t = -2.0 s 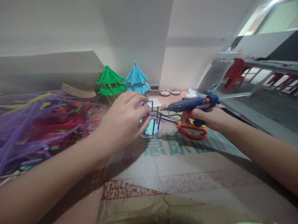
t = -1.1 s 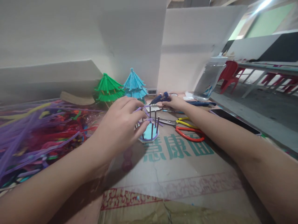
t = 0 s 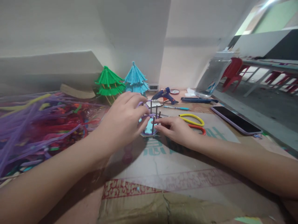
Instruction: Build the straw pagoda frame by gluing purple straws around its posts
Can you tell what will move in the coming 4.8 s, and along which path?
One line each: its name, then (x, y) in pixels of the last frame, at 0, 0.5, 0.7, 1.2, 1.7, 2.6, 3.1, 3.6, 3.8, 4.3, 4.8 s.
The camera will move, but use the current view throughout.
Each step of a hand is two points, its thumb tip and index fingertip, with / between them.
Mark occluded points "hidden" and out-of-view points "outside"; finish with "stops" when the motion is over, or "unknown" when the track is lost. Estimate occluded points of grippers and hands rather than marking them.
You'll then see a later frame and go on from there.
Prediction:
left hand: (149, 117)/(147, 116) (148, 115)/(146, 116) (148, 115)/(146, 117) (147, 116)/(146, 118) (148, 116)/(146, 118) (139, 110)/(133, 88) (147, 130)/(138, 107) (144, 129)/(144, 119) (144, 129)/(144, 122) (144, 128)/(145, 121) (143, 128)/(145, 119)
right hand: (154, 127)/(151, 126) (151, 128)/(148, 130) (150, 128)/(148, 130) (150, 128)/(148, 131) (151, 128)/(148, 132) (160, 121)/(164, 120) (158, 122)/(159, 117) (171, 110)/(166, 108) (168, 118)/(154, 110) (163, 122)/(150, 112) (162, 122)/(153, 108)

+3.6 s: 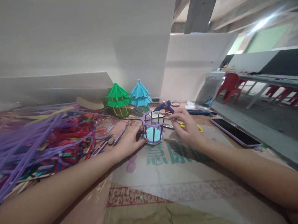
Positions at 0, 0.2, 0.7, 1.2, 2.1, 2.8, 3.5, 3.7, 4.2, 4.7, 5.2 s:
straw pagoda frame with light blue base: (153, 129) (153, 128) (153, 129) (152, 129) (152, 137) (157, 142) stops
left hand: (147, 139)/(147, 129) (147, 139)/(147, 131) (147, 138)/(148, 131) (146, 138)/(148, 129) (147, 140)/(150, 125) (150, 146)/(155, 125) (149, 145)/(155, 128) stops
right hand: (172, 122)/(168, 119) (169, 128)/(157, 121) (165, 132)/(153, 122) (164, 133)/(156, 119) (166, 124)/(161, 119) (163, 129)/(161, 124) (160, 133)/(160, 132) (163, 133)/(161, 119) (169, 128)/(166, 129) (199, 87)/(195, 90) (167, 127)/(174, 131)

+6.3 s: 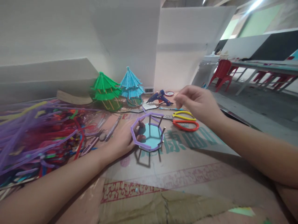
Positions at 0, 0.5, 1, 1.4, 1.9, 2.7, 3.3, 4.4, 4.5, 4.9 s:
straw pagoda frame with light blue base: (149, 134) (148, 132) (149, 131) (144, 128) (141, 130) (143, 131) (143, 130) (147, 126) stops
left hand: (143, 135)/(147, 120) (143, 135)/(143, 117) (143, 136)/(146, 119) (142, 130)/(141, 118) (141, 130)/(140, 125) (141, 128)/(141, 123) (140, 125)/(140, 124) (138, 126)/(139, 126) stops
right hand: (173, 95)/(178, 102) (168, 101)/(172, 109) (162, 112)/(165, 119) (158, 122)/(162, 127) (157, 125)/(159, 130) (156, 136)/(155, 137) (156, 136)/(156, 137) (158, 124)/(158, 125) (159, 122)/(159, 123) (157, 128)/(155, 129)

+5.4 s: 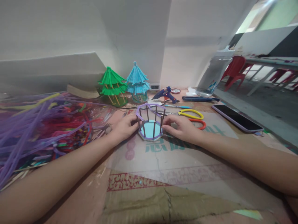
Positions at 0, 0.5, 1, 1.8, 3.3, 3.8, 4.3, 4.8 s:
purple straw: hidden hidden hidden hidden (171, 81) (168, 100) (169, 126) (164, 113)
left hand: (143, 122)/(142, 124) (139, 123)/(143, 119) (138, 125)/(144, 122) (147, 134)/(146, 115) (131, 106)/(128, 91) (148, 102)/(150, 102) (155, 128)/(158, 130) (150, 113)/(144, 121)
right hand: (163, 126)/(163, 127) (164, 122)/(164, 124) (161, 140)/(155, 138) (162, 138)/(155, 137) (187, 92)/(188, 95) (188, 95)/(187, 101) (175, 124)/(170, 129) (181, 119)/(169, 114)

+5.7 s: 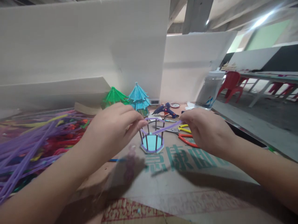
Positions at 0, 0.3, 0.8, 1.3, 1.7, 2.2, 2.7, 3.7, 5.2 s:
purple straw: (168, 128) (171, 150) (164, 189) (161, 187) (160, 186) (159, 186) (159, 185) (159, 183) (158, 182)
left hand: (147, 124)/(140, 125) (146, 122)/(142, 124) (150, 120)/(143, 120) (148, 124)/(142, 124) (145, 123)/(149, 121) (161, 125)/(149, 129) (158, 113)/(156, 116) (149, 124)/(143, 123) (147, 121)/(143, 125)
right hand: (187, 121)/(177, 122) (179, 135)/(172, 136) (163, 165)/(159, 165) (162, 163)/(157, 163) (161, 163)/(157, 162) (161, 165)/(156, 163) (161, 164)/(156, 162) stops

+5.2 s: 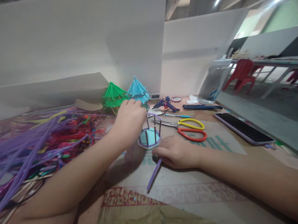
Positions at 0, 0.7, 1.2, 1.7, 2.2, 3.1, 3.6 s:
purple straw: (155, 174) (154, 173) (154, 172) (154, 172) (153, 172) (158, 135) (157, 140)
left hand: (144, 116)/(141, 119) (144, 120)/(147, 110) (145, 119)/(150, 116) (145, 116)/(149, 117) (134, 99)/(134, 99) (150, 138)/(153, 139) (154, 143)/(148, 146)
right hand: (158, 155)/(155, 156) (158, 156)/(154, 155) (158, 155)/(154, 155) (158, 155)/(155, 156) (159, 155)/(155, 156) (172, 135)/(162, 133) (172, 143)/(163, 144)

